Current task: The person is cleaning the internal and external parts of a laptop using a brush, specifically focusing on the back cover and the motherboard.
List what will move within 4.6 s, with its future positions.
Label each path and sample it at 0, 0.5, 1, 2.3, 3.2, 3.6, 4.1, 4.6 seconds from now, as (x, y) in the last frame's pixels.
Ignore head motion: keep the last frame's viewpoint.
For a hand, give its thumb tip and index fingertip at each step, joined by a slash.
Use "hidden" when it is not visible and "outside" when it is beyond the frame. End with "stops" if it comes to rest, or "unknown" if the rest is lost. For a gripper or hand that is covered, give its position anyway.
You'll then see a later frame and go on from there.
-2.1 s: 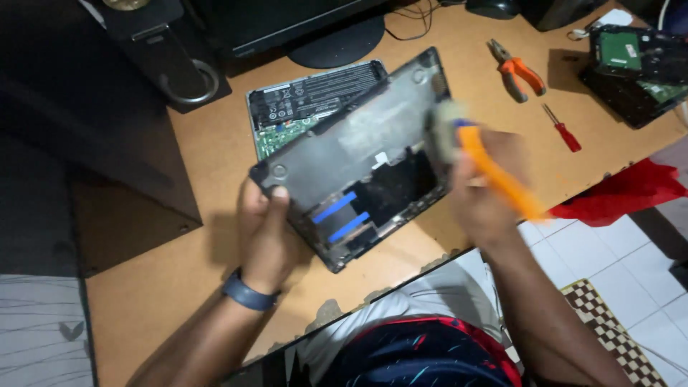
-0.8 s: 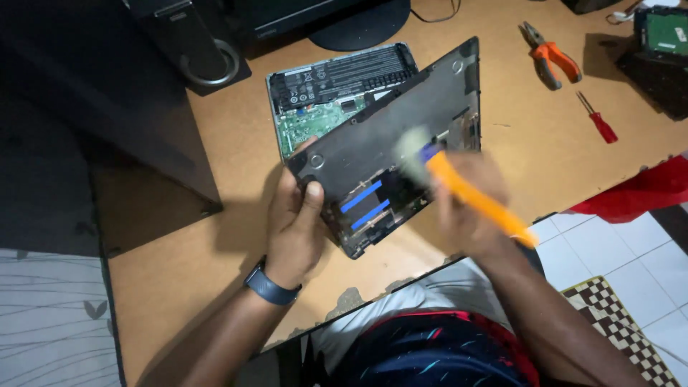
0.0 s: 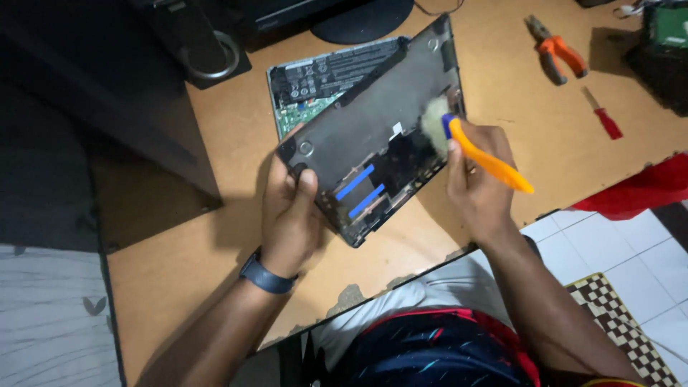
laptop back cover with blue tape strips: (374, 134) (369, 174) (373, 223) (414, 209) (424, 202) (424, 201) (424, 207) (423, 208)
orange and blue paintbrush: (466, 142) (553, 145) (523, 131) (530, 138) stops
left hand: (310, 163)/(293, 122) (291, 170)/(284, 148) (285, 250)/(312, 227) (376, 251)/(380, 220) (432, 215)/(434, 191) (433, 215)/(439, 187) (427, 229)/(438, 191) (426, 225)/(442, 190)
right hand: (432, 171)/(434, 159) (537, 140)/(555, 134) (519, 126)/(552, 126) (495, 185)/(489, 165) (478, 197)/(470, 179) (476, 193)/(470, 175) (479, 192)/(476, 170) (484, 192)/(479, 188)

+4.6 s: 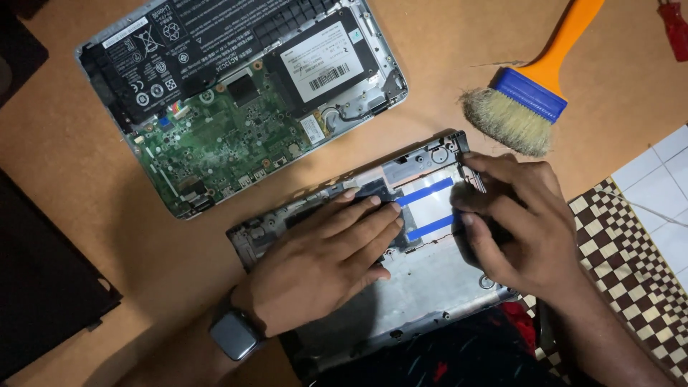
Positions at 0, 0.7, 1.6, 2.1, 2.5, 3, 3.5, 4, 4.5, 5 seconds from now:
left hand: (390, 277)/(405, 223) (396, 294)/(415, 234) (393, 287)/(410, 238) stops
right hand: (466, 214)/(459, 203) (464, 204)/(465, 163) (452, 206)/(466, 165) (453, 205)/(466, 166) (453, 204)/(466, 167) (454, 206)/(466, 166) (455, 206)/(466, 166) (455, 206)/(466, 167) (454, 206)/(466, 166) (455, 206)/(460, 170)

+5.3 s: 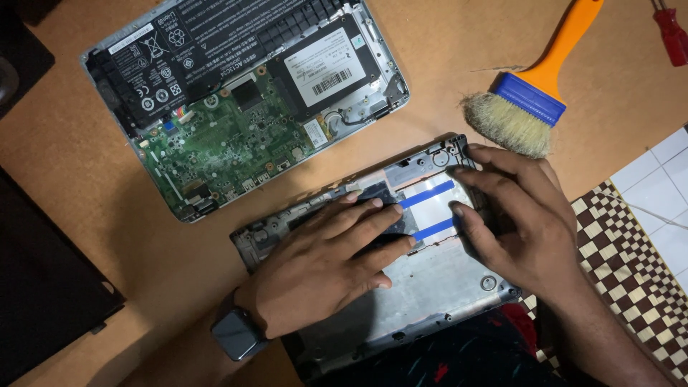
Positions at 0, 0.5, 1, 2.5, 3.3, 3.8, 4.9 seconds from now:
laptop back cover with blue tape strips: (384, 254) (384, 254) (384, 254) (384, 256) (383, 256) (382, 252) (373, 275)
left hand: (391, 285)/(411, 241) (389, 284)/(412, 241) (391, 286)/(411, 241) (388, 281)/(410, 241) (384, 291)/(411, 243) (394, 343)/(415, 269) (195, 271)/(229, 252)
right hand: (454, 208)/(460, 174) (457, 208)/(454, 182) (456, 207)/(453, 181) (457, 208)/(453, 183) (453, 212)/(454, 177) (455, 207)/(453, 188) (456, 206)/(456, 179)

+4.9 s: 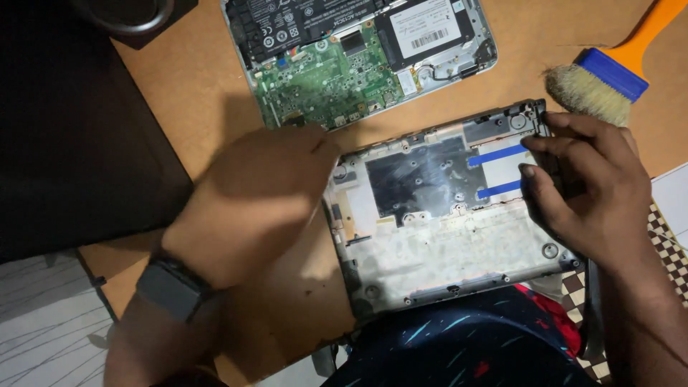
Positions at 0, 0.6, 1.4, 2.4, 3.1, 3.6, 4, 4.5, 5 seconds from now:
laptop back cover with blue tape strips: (449, 210) (446, 214) (447, 215) (443, 213) (440, 210) (439, 210) (444, 212) (455, 200) (459, 179)
left hand: (305, 169)/(334, 159) (299, 166)/(291, 195) (329, 159)/(309, 166) (337, 149)/(313, 148) (332, 158)/(316, 153) (327, 157)/(315, 150) (326, 153)/(316, 167) (331, 149)/(367, 139) (356, 163)/(366, 126)
right hand: (529, 166)/(532, 140) (531, 164)/(533, 142) (531, 166)/(532, 143) (555, 160)/(559, 133) (554, 161)/(563, 136) (555, 162)/(569, 127) (524, 178)/(578, 117) (544, 175)/(597, 109) (559, 158)/(587, 96)

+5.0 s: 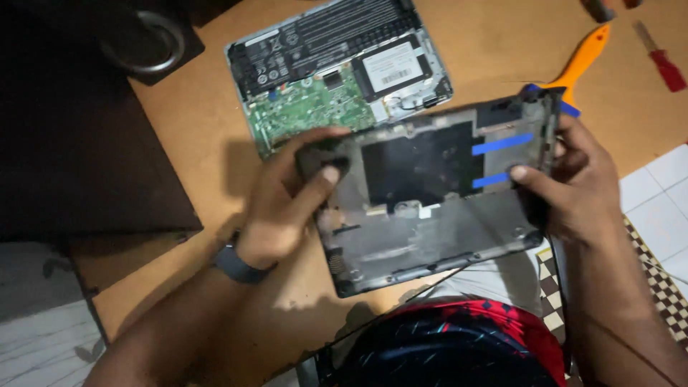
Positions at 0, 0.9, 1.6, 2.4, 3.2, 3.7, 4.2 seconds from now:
laptop back cover with blue tape strips: (428, 191) (448, 185) (444, 185) (441, 207) (430, 251) (426, 277) (422, 271)
orange and blue paintbrush: (561, 86) (561, 86) (561, 86) (561, 86) (561, 86) (561, 86) (600, 89)
left hand: (335, 175)/(344, 145) (359, 211)/(352, 209) (342, 190)/(370, 181) (329, 183)/(334, 196) (329, 209)/(342, 191) (358, 210)/(367, 204) (349, 211)/(359, 201)
right hand: (515, 174)/(532, 122) (539, 165)/(545, 123) (540, 165)/(541, 124) (530, 175)/(526, 137) (569, 246)/(537, 208) (570, 143)/(578, 123) (575, 100)/(586, 105)

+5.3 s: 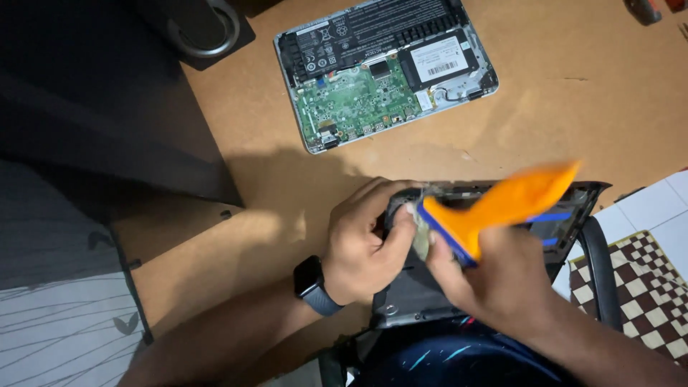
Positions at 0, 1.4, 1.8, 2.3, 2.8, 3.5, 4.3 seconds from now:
laptop back cover with blue tape strips: (473, 258) (474, 264) (466, 266) (462, 259) (465, 251) stops
orange and blue paintbrush: (473, 220) (480, 197) (471, 174) (474, 186) (470, 172) (440, 169) (495, 95)
left hand: (406, 207)/(419, 190) (403, 206)/(412, 196) (409, 206)/(416, 200) (397, 191)/(405, 188) (399, 184)/(400, 193) (392, 182)/(393, 191) (395, 172)/(399, 174)
right hand: (438, 243)/(459, 223) (438, 209)/(452, 169) (444, 198)/(449, 155) (450, 182)/(429, 158) (474, 155)/(431, 151) (465, 150)/(432, 141) (516, 96)/(477, 87)

